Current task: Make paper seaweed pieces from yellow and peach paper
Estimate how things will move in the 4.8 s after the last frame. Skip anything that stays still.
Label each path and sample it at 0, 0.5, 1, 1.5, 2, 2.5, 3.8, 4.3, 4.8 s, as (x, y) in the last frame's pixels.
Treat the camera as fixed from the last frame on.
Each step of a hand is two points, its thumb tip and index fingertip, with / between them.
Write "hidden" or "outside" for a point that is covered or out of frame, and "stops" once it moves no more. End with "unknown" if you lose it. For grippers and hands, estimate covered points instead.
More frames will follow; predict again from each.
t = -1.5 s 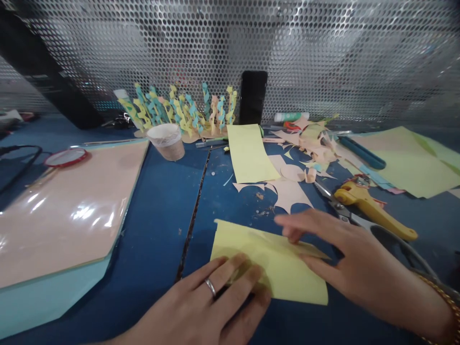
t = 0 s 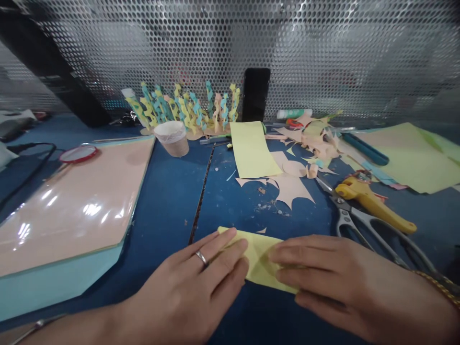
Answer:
yellow paper sheet with fold creases: (264, 261) (261, 258) (262, 257) (258, 252) (258, 252) (257, 236) stops
left hand: (233, 285)/(249, 268) (222, 281)/(245, 267) (237, 287)/(242, 271) (235, 273)/(242, 261) (233, 272)/(236, 268) (259, 130)/(262, 125) (253, 104)/(249, 98) stops
right hand: (297, 294)/(275, 280) (302, 301)/(272, 288) (303, 307)/(271, 293) (297, 304)/(280, 299) (292, 285)/(270, 255) (279, 124)/(274, 124) (259, 99)/(253, 103) stops

